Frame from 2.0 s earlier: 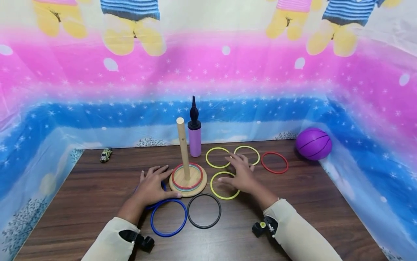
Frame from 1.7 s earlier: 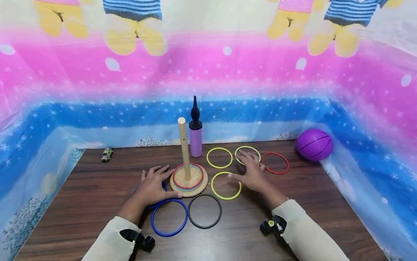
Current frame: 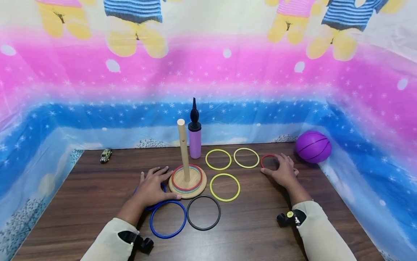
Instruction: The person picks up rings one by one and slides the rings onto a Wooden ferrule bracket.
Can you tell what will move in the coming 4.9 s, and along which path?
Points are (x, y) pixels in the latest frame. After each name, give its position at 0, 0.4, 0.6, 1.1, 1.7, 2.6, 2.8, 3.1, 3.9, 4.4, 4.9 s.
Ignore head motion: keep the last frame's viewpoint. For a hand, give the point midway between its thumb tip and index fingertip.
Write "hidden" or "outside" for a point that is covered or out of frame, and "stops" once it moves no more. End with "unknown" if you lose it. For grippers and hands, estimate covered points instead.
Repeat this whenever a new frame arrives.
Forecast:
red plastic ring: (274, 165) (274, 165) (274, 165) (274, 165) (270, 160) (256, 156) (251, 156) (242, 154) (223, 146) (212, 135) (205, 123)
right hand: (261, 160) (263, 161) (264, 162) (264, 162) (263, 157) (249, 153) (244, 153) (235, 152) (215, 146) (206, 135) (200, 123)

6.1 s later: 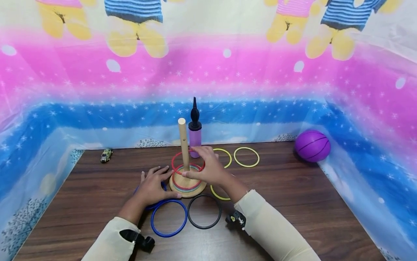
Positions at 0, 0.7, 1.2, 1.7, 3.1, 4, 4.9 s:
red plastic ring: (188, 163) (187, 173) stops
right hand: (185, 158) (184, 167) (183, 170) (182, 171) (182, 173) (187, 171) (211, 163)

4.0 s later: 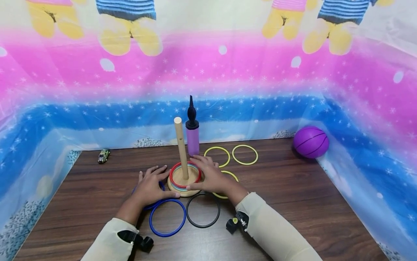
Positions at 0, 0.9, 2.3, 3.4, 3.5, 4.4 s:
right hand: (185, 170) (209, 162) (232, 153) (237, 155) stops

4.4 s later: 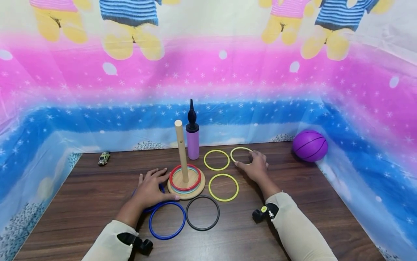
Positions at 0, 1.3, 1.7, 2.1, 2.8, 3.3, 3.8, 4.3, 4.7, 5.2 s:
pale yellow plastic ring: (243, 157) (227, 145) (218, 140) (212, 132) (194, 126) (185, 141) (183, 156) (184, 165) (184, 168) (183, 172)
right hand: (238, 156) (223, 147) (215, 143) (209, 137) (193, 132) (185, 147) (183, 160) (183, 169) (183, 172) (183, 175)

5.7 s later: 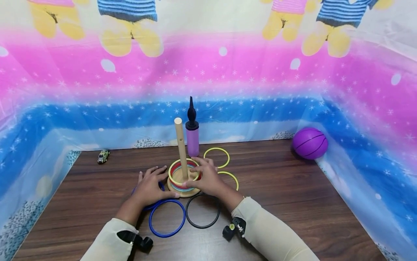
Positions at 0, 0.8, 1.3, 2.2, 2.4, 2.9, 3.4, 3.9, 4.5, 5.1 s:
right hand: (184, 175) (183, 176) (183, 174) (200, 173) (207, 173) (217, 177) (220, 179) (222, 184) stops

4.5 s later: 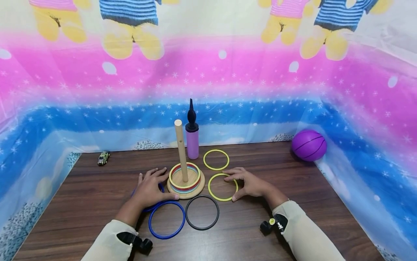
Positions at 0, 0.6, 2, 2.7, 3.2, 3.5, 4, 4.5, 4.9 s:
bright yellow plastic ring: (223, 187) (222, 186) (219, 163) (214, 148) (210, 135) (203, 129) (188, 131) (184, 148) (183, 157)
right hand: (222, 186) (222, 185) (220, 165) (214, 152) (209, 140) (204, 135) (191, 137) (187, 151) (186, 160)

